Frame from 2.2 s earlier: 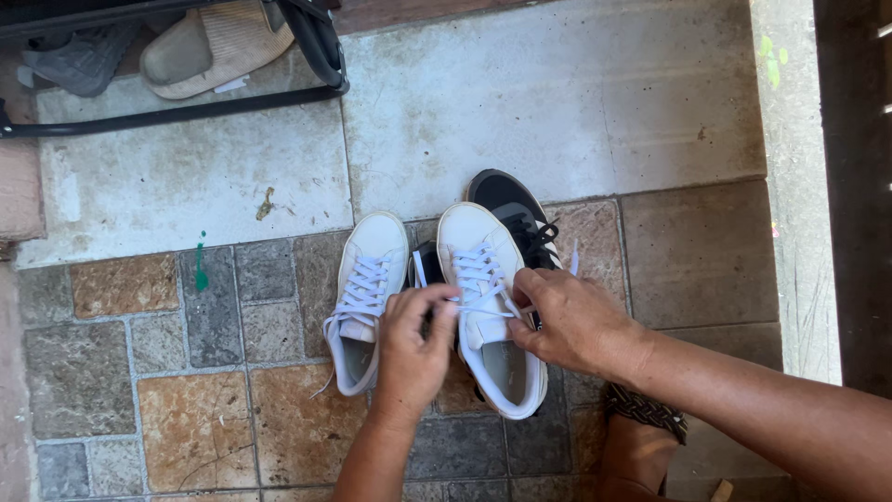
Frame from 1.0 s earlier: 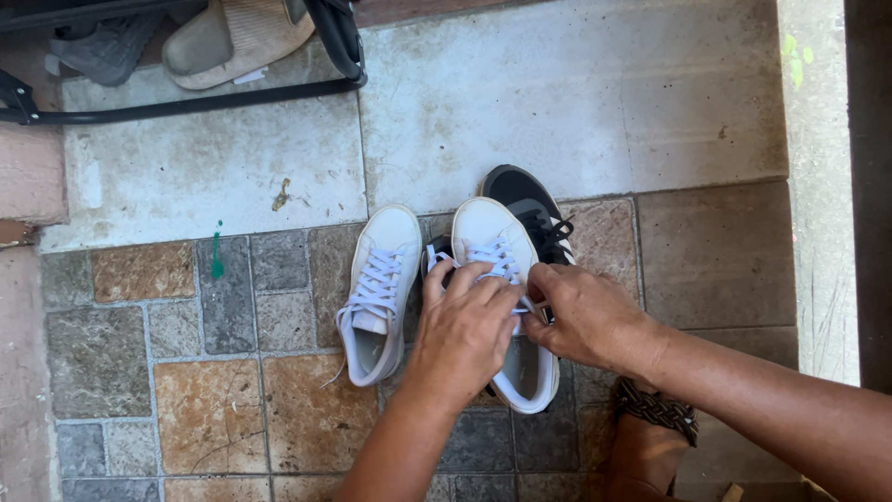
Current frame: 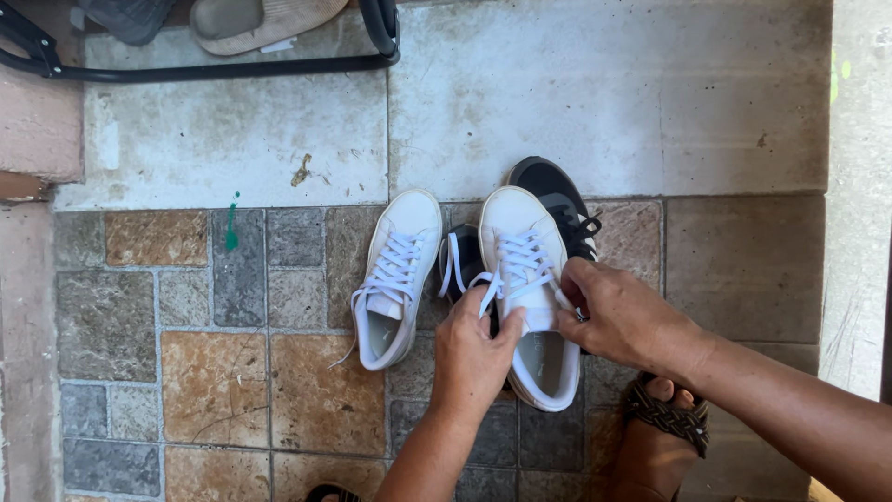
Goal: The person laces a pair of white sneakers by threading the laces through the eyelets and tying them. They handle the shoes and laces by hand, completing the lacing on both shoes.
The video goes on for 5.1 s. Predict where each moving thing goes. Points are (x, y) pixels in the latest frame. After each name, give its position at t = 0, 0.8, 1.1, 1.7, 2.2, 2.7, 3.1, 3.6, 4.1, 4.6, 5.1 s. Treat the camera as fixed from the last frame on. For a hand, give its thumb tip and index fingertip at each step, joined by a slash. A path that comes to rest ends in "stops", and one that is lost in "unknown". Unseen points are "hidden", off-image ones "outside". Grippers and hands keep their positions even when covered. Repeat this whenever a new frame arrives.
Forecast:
white sneaker: (530, 296) (527, 295) (529, 294) (531, 295) (529, 294) (528, 293) (525, 255) (535, 295) (531, 282) (549, 295) (549, 295)
white shoelace: (509, 269) (475, 273) (475, 279) (505, 268) (483, 272) (470, 281) (587, 243) (603, 212) (528, 256) (546, 309) (539, 279)
left hand: (523, 306)/(501, 291) (282, 114)/(305, 113) (273, 149)/(292, 150) (492, 281)/(492, 261) (394, 265)/(389, 259) (250, 280)/(251, 297) (700, 403)/(665, 430) (693, 103)/(710, 148) (535, 324)/(545, 314) (571, 330)/(580, 305) (581, 288)/(567, 272)
right hand: (554, 315)/(570, 294) (554, 314)/(565, 295) (553, 314)/(562, 291) (551, 310)/(562, 286) (554, 311)/(563, 288) (552, 309)/(560, 279) (548, 324)/(557, 293) (555, 312)/(564, 281) (554, 307)/(560, 261) (597, 327)/(549, 301) (568, 289)/(556, 292)

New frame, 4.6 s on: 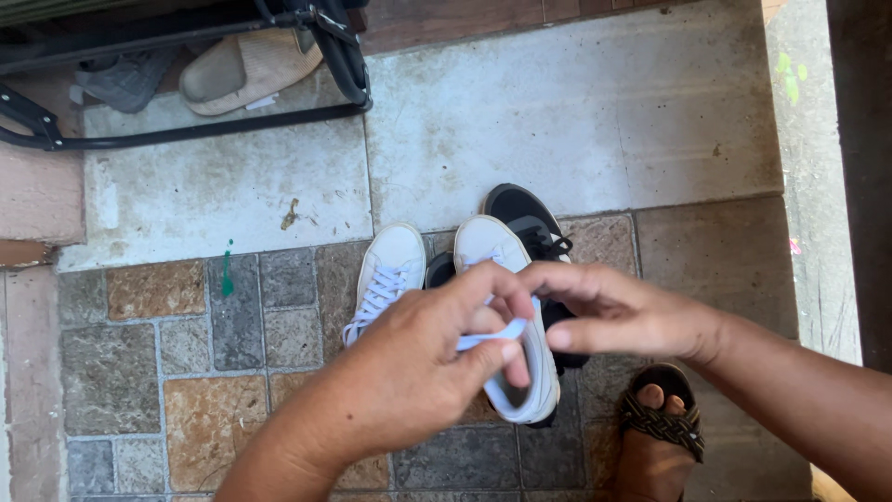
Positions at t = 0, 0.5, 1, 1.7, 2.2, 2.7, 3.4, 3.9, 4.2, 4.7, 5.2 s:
white sneaker: (507, 315) (507, 315) (507, 315) (504, 315) (500, 307) (499, 309) (501, 306) (500, 306) (500, 303) (508, 275) (512, 273)
white shoelace: (495, 328) (496, 301) (492, 285) (465, 296) (492, 278) (493, 277) (490, 275) (487, 281) (486, 275) (501, 251) (505, 243)
left hand: (516, 345)/(527, 322) (529, 307)/(523, 292) (502, 300)/(508, 294) (350, 291)/(354, 285) (510, 303)/(509, 314) (510, 303)/(506, 312) (513, 294)/(509, 302) (435, 276)/(430, 302) (453, 273)/(445, 285) (500, 266)/(490, 254) (487, 275)/(417, 257)
right hand: (552, 342)/(509, 321) (524, 308)/(516, 312) (528, 290)/(520, 296) (502, 318)/(516, 306) (535, 301)/(532, 303) (536, 302)/(529, 302) (526, 293)/(520, 296) (544, 271)/(541, 282) (562, 266)/(556, 275) (595, 203)/(582, 221) (785, 69)/(772, 107)

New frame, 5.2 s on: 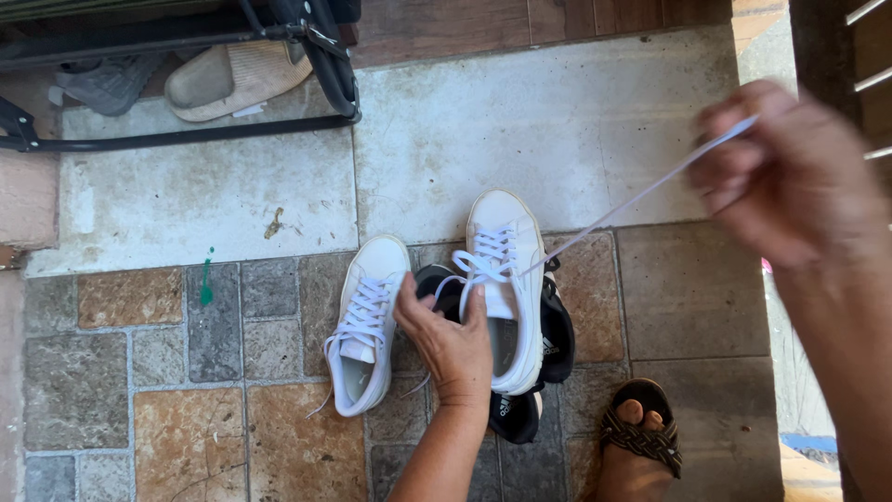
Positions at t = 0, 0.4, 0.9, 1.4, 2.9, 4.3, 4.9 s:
white shoelace: (502, 261) (506, 262) (492, 261) (489, 266) (482, 299) (484, 285) (480, 292)
left hand: (480, 291)/(412, 273) (478, 297)/(463, 294) (474, 300)/(465, 289) (473, 302)/(472, 298) (407, 319)/(411, 321) (470, 299)/(465, 297) (464, 304)/(466, 308)
right hand: (764, 107)/(753, 140) (867, 66)/(864, 68) (509, 273)/(497, 270) (499, 304)/(499, 292) (511, 318)/(508, 303) (506, 307)/(496, 290) (507, 309)/(496, 283)

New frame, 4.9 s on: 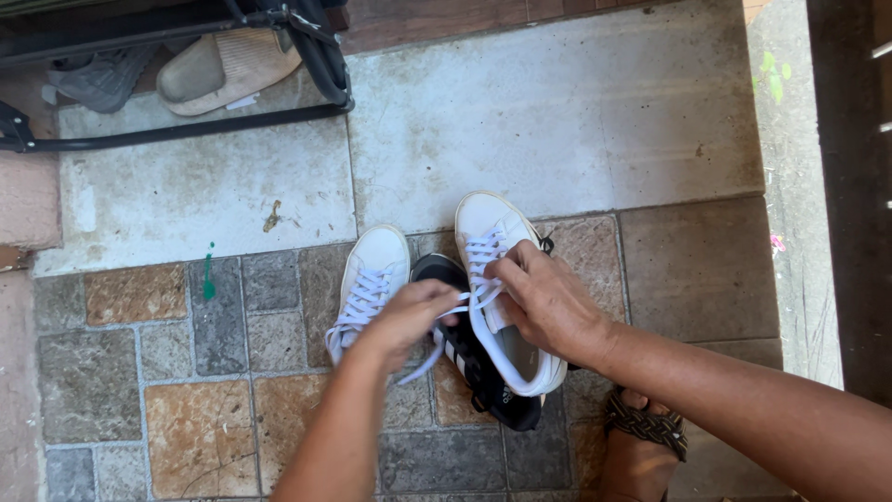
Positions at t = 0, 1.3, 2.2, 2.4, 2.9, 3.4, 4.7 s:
white sneaker: (507, 290) (518, 354) (503, 291) stops
white shoelace: (477, 283) (652, 187) (484, 277) (485, 272) (492, 273) (487, 269) (483, 264)
left hand: (461, 296)/(463, 300) (601, 217)/(614, 188) (500, 306)/(496, 307) (512, 303)/(510, 306) (524, 298)/(524, 302) (520, 293)/(518, 295) (344, 336)/(354, 334)
right hand: (503, 300)/(491, 274) (632, 212)/(610, 199) (516, 302)/(525, 289) (527, 298)/(527, 284) (544, 291)/(539, 285) (533, 279)/(533, 289) (530, 313)/(490, 258)

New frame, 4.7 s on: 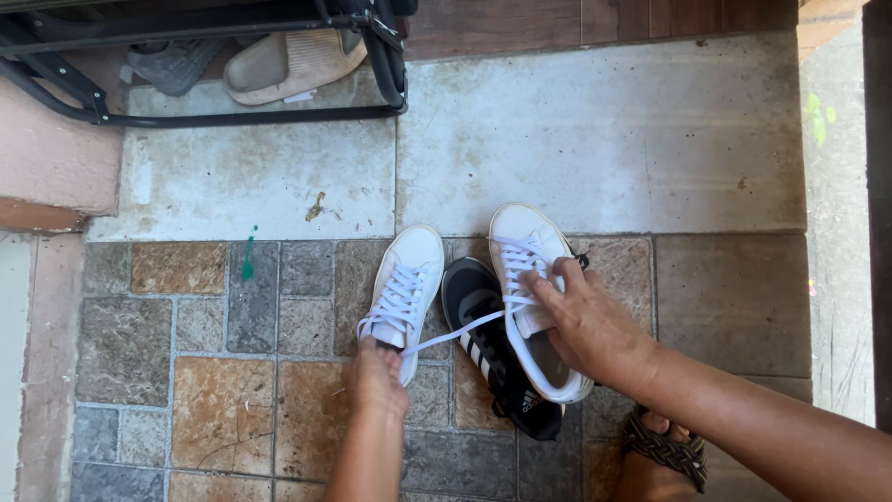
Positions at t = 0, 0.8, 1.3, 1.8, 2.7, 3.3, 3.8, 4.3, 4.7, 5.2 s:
white sneaker: (537, 300) (509, 350) (440, 412) outside stops
white sneaker: (400, 300) (374, 288) (160, 257) (19, 428) hidden hidden hidden hidden outside outside
white shoelace: (516, 276) (472, 319) (370, 435) outside stops
white shoelace: (394, 297) (394, 297) (128, 280) outside outside hidden hidden hidden outside hidden
left hand: (366, 334)/(374, 334) (362, 312)/(362, 301) (157, 281)/(168, 254) (43, 437)/(52, 375) outside unknown
right hand: (556, 329)/(522, 272) (547, 342)/(501, 297) (467, 360)/(432, 332) (330, 371)/(343, 296) unknown

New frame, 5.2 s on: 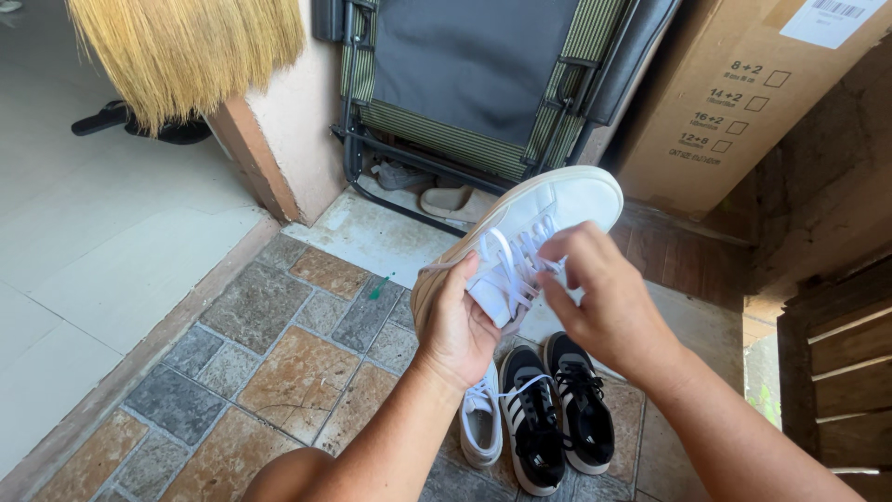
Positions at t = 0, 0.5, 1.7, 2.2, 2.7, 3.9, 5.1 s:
white sneaker: (516, 254) (518, 266) (522, 248) (531, 271) (520, 254) (453, 215) (497, 239)
white shoelace: (521, 262) (530, 281) (505, 250) (529, 262) (506, 240) (473, 231) (530, 221)
left hand: (468, 256)/(500, 248) (497, 266)/(520, 259) (522, 302)/(533, 277) (528, 317)/(545, 299) (507, 301)/(518, 279) (382, 226)/(439, 199) (499, 261)/(515, 251)
right hand: (539, 280)/(544, 257) (548, 248)/(551, 253) (525, 272)/(529, 261) (569, 230)/(584, 213) (513, 295)/(521, 284) (583, 268)/(595, 275) (519, 268)/(528, 267)

